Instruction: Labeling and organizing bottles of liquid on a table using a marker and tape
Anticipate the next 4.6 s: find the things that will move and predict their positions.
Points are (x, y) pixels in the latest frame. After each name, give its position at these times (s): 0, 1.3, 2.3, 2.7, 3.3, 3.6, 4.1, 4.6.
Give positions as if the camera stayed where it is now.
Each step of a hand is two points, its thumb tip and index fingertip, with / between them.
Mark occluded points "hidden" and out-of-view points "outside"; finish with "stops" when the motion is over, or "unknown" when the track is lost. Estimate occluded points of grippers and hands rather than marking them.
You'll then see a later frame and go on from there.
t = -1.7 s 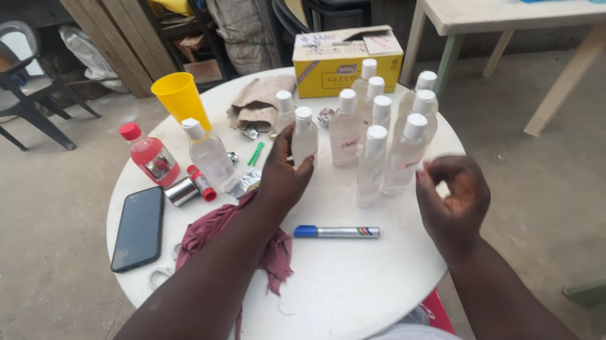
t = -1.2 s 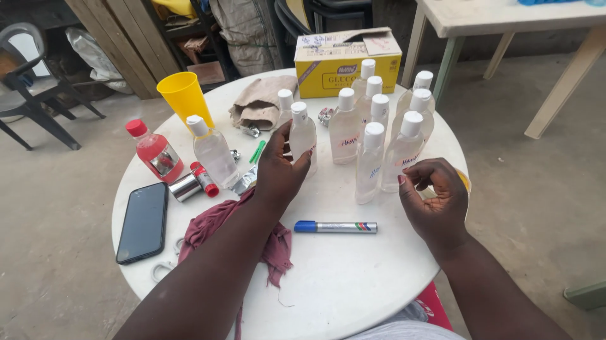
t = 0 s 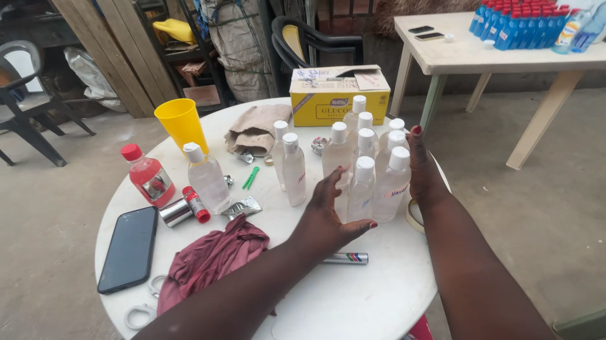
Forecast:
clear bottle with blue writing: (361, 195) (305, 193) (269, 192) (271, 186) stops
clear bottle with red writing: (391, 189) (386, 190) (307, 196) (300, 189) stops
clear bottle with green label: (365, 152) (365, 152) (365, 152) (365, 152) (354, 155) (352, 159) (330, 168) (328, 171)
clear bottle with dark red writing: (390, 151) (384, 167) stops
left hand: (372, 224)/(342, 171) (311, 210)/(306, 183) (276, 212)/(270, 187) (285, 212)/(271, 176) (282, 208)/(275, 181) stops
right hand: (413, 124)/(381, 132) (424, 162)/(442, 151) (289, 209)/(311, 178) (297, 204)/(327, 167) (345, 182)/(370, 160) (343, 188)/(358, 167) (323, 193)/(334, 175) (322, 201)/(333, 182)

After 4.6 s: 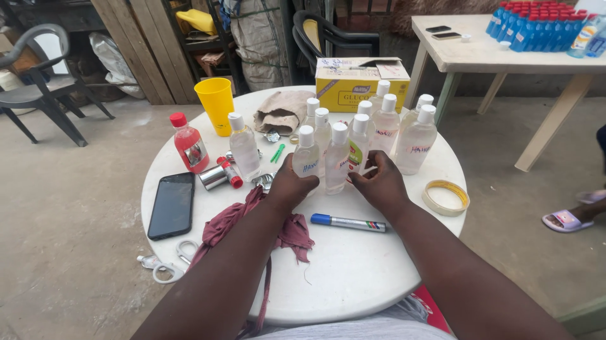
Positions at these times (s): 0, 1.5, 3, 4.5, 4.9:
clear bottle with dark red writing: (417, 143) (417, 143) (417, 143) (401, 138) (396, 138)
left hand: (313, 179)/(307, 160) (315, 179)/(305, 155) (314, 172)/(298, 138) (332, 185)/(298, 138) (334, 186)/(297, 138)
right hand: (351, 174)/(361, 159) (343, 184)/(350, 183) (353, 170)/(359, 177) (382, 149)/(405, 129) (387, 130)/(402, 120)

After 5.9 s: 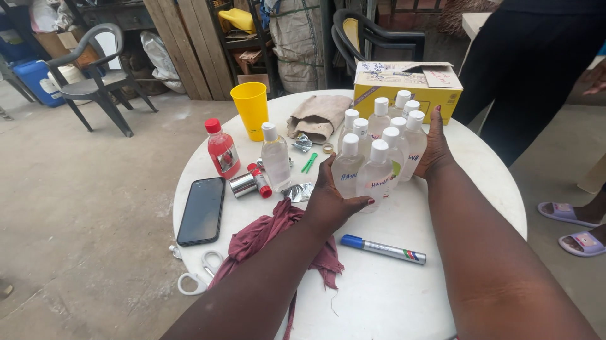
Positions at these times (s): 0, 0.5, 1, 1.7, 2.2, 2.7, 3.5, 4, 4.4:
clear bottle with green label: (392, 162) (392, 154) (384, 155) (379, 151) (387, 150) stops
clear bottle with red writing: (363, 142) (363, 138) (352, 142) (345, 136) (360, 141) stops
clear bottle with dark red writing: (411, 147) (408, 142) (399, 142) (394, 137) (404, 133) stops
clear bottle with white cap: (408, 113) (400, 115) (391, 115) (388, 109) (400, 105) stops
clear bottle with red writing: (401, 142) (391, 132) (376, 134) (375, 129) (390, 132) stops
clear bottle with red writing: (379, 123) (373, 119) (365, 121) (362, 118) (375, 119) stops
left hand: (374, 200)/(341, 159) (372, 198)/(338, 155) (363, 193)/(327, 145) (363, 194)/(322, 143) (282, 143)/(243, 132) (355, 184)/(331, 144) (353, 184)/(338, 145) (354, 184)/(344, 159) (344, 177)/(329, 154)
right hand: (437, 100)/(391, 109) (429, 95)/(390, 98) (439, 95)/(404, 98) (422, 105)/(384, 97) (433, 105)/(407, 116) (437, 107)/(421, 112) (416, 132)/(413, 135) (403, 150)/(412, 155) (384, 179)/(397, 179)

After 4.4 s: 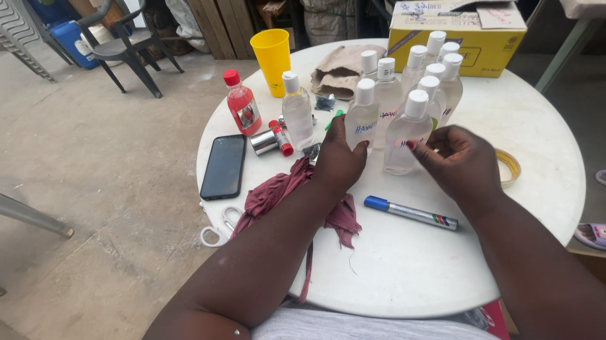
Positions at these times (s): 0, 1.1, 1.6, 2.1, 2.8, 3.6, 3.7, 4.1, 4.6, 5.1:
clear bottle with blue writing: (362, 121) (340, 115) (342, 106) (332, 99) stops
clear bottle with red writing: (407, 138) (368, 136) (363, 133) (359, 130) (347, 126) (339, 126) (342, 139) stops
clear bottle with green label: (431, 107) (431, 107) (410, 119) (387, 134) (369, 120) (361, 125) stops
left hand: (365, 142)/(350, 116) (345, 134)/(335, 112) (345, 129)/(326, 94) (382, 140)/(335, 89) (382, 138)/(325, 85) (370, 134)/(310, 89) (363, 130)/(310, 87) (338, 4)/outside (365, 80)/(384, 60) (326, 42)/(309, 41)
right hand: (411, 145)/(426, 146) (366, 159)/(382, 163) (426, 122)/(449, 120) (388, 157)/(410, 150) (366, 143)/(378, 149) (361, 155)/(371, 134) (371, 151)/(376, 130) (490, 69)/(511, 58) (440, 104)/(478, 74) (429, 112)/(478, 74)

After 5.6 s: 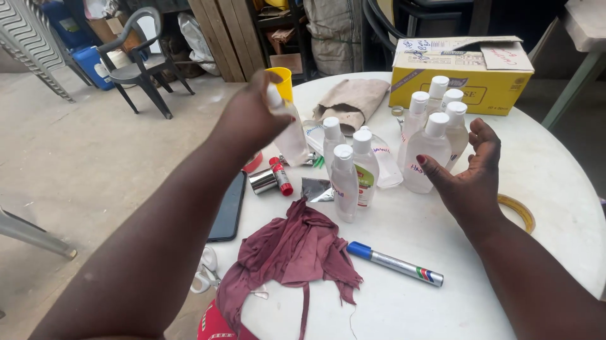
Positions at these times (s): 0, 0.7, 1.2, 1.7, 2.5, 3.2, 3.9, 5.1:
clear bottle with green label: (315, 137) (315, 137) (315, 137) (317, 138) (320, 140) (316, 132) (317, 122) (315, 123)
clear bottle with white cap: (289, 129) (272, 127) stops
left hand: (291, 121)/(282, 87) (270, 105)/(270, 87) (301, 119)/(320, 110) (316, 145)/(325, 122) (312, 141)/(327, 126) (312, 109)/(322, 109) (290, 104)/(320, 98) (317, 108)/(316, 86)
right hand: (423, 160)/(477, 125) (422, 157)/(474, 125) (421, 158)/(465, 125) stops

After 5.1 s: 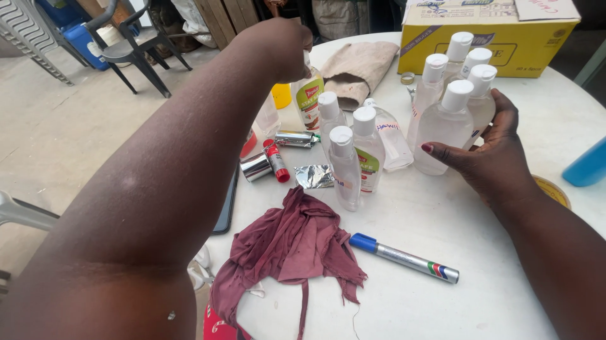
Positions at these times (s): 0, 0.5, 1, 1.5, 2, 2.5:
blue bottle with red cap: (587, 165) (587, 165) (470, 225) (369, 276) (346, 247) (410, 198)
left hand: (309, 78)/(307, 51) (295, 152)/(276, 109) (304, 226)/(300, 202) (374, 318)/(371, 232) (359, 280)/(359, 248) (269, 254)/(263, 225)
right hand: (428, 145)/(488, 90) (481, 122)/(549, 79) unknown

